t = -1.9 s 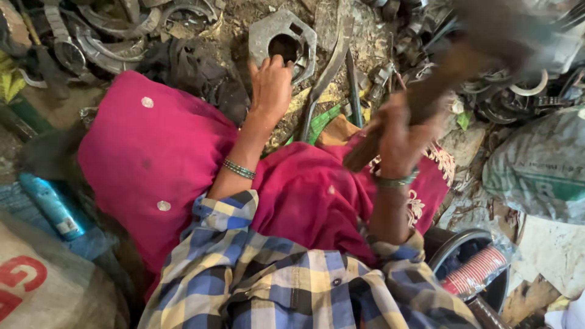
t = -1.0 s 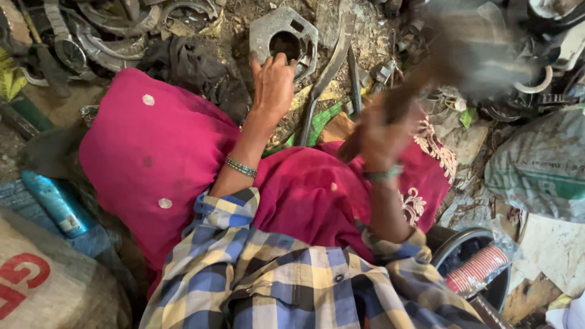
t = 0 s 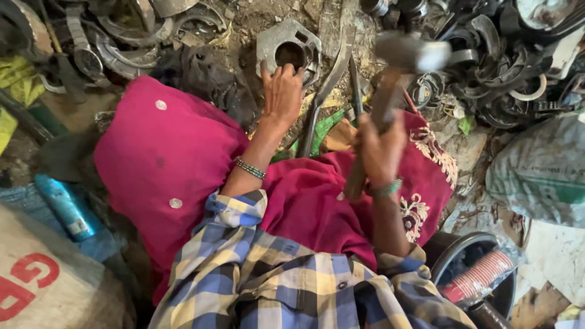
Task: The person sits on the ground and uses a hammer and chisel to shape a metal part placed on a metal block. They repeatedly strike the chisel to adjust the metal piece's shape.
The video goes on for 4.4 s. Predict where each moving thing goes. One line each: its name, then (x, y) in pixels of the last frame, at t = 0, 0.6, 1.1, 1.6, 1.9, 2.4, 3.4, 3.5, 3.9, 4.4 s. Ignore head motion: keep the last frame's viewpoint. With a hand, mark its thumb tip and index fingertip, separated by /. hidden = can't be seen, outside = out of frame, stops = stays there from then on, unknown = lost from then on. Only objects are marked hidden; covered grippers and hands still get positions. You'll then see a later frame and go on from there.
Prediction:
wooden-handled hammer: (388, 96) (353, 106) (394, 105) (497, 110) (328, 109) (497, 115) (339, 117) (356, 112) (428, 102) (488, 112)
right hand: (367, 121)/(374, 116) (337, 129)/(346, 124) (360, 119)/(371, 114) (436, 125)/(462, 115) (320, 128)/(332, 123) (433, 122)/(455, 110) (329, 134)/(337, 131) (348, 132)/(351, 130) (376, 119)/(390, 112) (445, 132)/(457, 115)

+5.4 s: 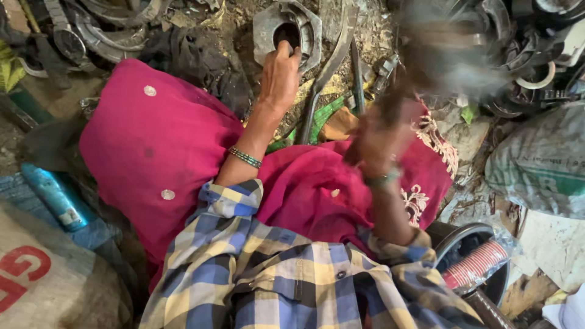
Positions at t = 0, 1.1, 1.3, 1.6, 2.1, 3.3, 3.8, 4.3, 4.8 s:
wooden-handled hammer: (411, 87) (360, 97) (361, 103) (357, 101) (357, 103) (462, 76) (366, 79) (353, 70) (499, 60)
curved metal brake shoe: (306, 32) (312, 30) (312, 30) (293, 39) (308, 36) (311, 35) stops
left hand: (296, 67)/(298, 47) (299, 66)/(301, 50) (307, 66)/(306, 44) (309, 45)/(303, 30) (312, 65)/(296, 33) (294, 59)/(296, 58) (294, 61)/(295, 61) stops
right hand: (374, 109)/(381, 105) (352, 108)/(351, 111) (349, 110)/(346, 113) (346, 110)/(344, 113) (346, 110)/(345, 117) (422, 95)/(422, 86) (352, 90)/(357, 88) (348, 83)/(360, 73) (441, 78)/(443, 66)

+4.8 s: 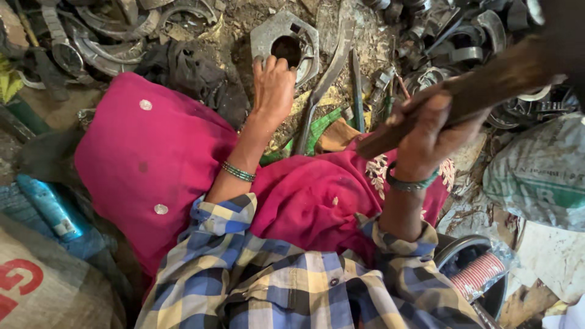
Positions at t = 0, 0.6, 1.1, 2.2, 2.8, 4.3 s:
wooden-handled hammer: (484, 82) (508, 104) (372, 102) (451, 107) (472, 108) (427, 94)
left hand: (289, 77)/(291, 77) (288, 78)/(292, 76) (292, 73)/(296, 66) (300, 86)/(298, 70) (294, 74)/(296, 68) (295, 79)/(302, 59)
right hand: (429, 98)/(432, 86) (460, 117)/(469, 98) (361, 119)/(363, 121) (389, 114)/(398, 108) (432, 127)/(439, 114) (400, 124)/(404, 117)

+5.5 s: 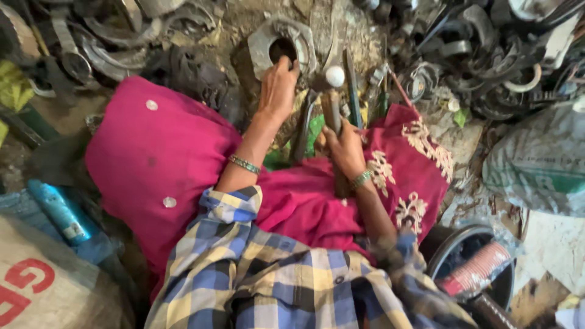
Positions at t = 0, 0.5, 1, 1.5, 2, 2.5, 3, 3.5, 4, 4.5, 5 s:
wooden-handled hammer: (333, 111) (490, 116) (404, 96) (325, 111) (449, 86) (348, 101) (376, 98) (367, 97) (361, 94) (354, 101) (356, 105)
curved metal brake shoe: (302, 46) (302, 49) (303, 44) (293, 42) (297, 47) (281, 42) (278, 44) (267, 35) (252, 42) (255, 83) (270, 72)
left hand: (295, 68)/(294, 63) (285, 79)/(297, 67) (293, 70)/(295, 62) (294, 62)/(287, 67) (297, 66)/(287, 70) (279, 61)/(277, 53) (286, 77)/(271, 54) (277, 55)/(266, 39) (262, 38)/(267, 28) (263, 44)/(265, 48) (277, 80)/(286, 49)
right hand: (327, 123)/(336, 118) (423, 125)/(434, 107) (388, 121)/(385, 115) (323, 129)/(331, 121) (389, 101)/(398, 94) (345, 109)/(343, 115) (377, 87)/(367, 95) (352, 89)/(364, 91) (347, 89)/(364, 85) (344, 95)/(360, 90) (346, 101)/(357, 96)

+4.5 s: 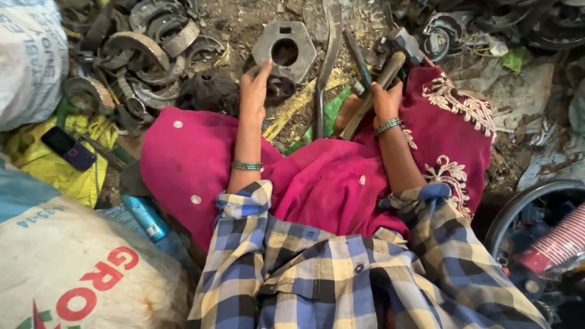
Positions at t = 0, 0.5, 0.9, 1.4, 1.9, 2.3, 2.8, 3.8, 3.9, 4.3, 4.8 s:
wooden-handled hammer: (386, 78) (391, 82) (395, 83) (394, 83) (393, 82) (392, 82) (392, 83) (399, 83) (397, 84) (401, 51) (351, 71)
curved metal brake shoe: (275, 87) (289, 74) (290, 82) (298, 61) (309, 69) (313, 64) (305, 49) (309, 56) (311, 55) (313, 55) (316, 55)
left hand: (272, 50)/(277, 53) (298, 79)/(299, 48) (290, 105)/(276, 96) (308, 84)/(294, 74) (316, 97)/(310, 73) (307, 84)/(307, 67) (299, 85)/(303, 65) (305, 82)/(299, 58) (303, 82)/(300, 61) (303, 84)/(302, 67) (298, 79)/(301, 72)
right hand: (372, 74)/(390, 64) (377, 80)/(391, 72) (399, 65)/(390, 71) (403, 61)/(387, 69) (402, 61)/(388, 68) (402, 60)/(388, 69) (406, 59)/(386, 67) (402, 60)/(392, 69) (397, 67)/(389, 73) (370, 82)/(384, 62) (338, 85)/(347, 73)

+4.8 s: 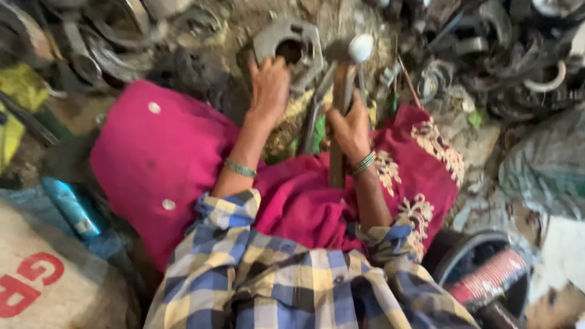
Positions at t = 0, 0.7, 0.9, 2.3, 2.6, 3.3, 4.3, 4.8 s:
wooden-handled hammer: (344, 91) (363, 95) (463, 98) (490, 113) (336, 108) (328, 105) (415, 93) (342, 106)
curved metal brake shoe: (309, 62) (312, 58) (311, 59) (311, 53) (308, 47) stops
left hand: (285, 82)/(289, 75) (292, 83)/(298, 68) (300, 85)/(299, 67) (295, 80)/(299, 60) (296, 72)/(298, 58) (292, 71)/(291, 69) (289, 76)/(297, 58) (294, 69)/(292, 64)
right hand: (328, 102)/(339, 92) (347, 109)/(354, 102) (399, 114)/(413, 102) (426, 127)/(436, 106) (325, 113)/(332, 107) (326, 113)/(331, 108) (394, 119)/(394, 109) (334, 116)/(339, 111)

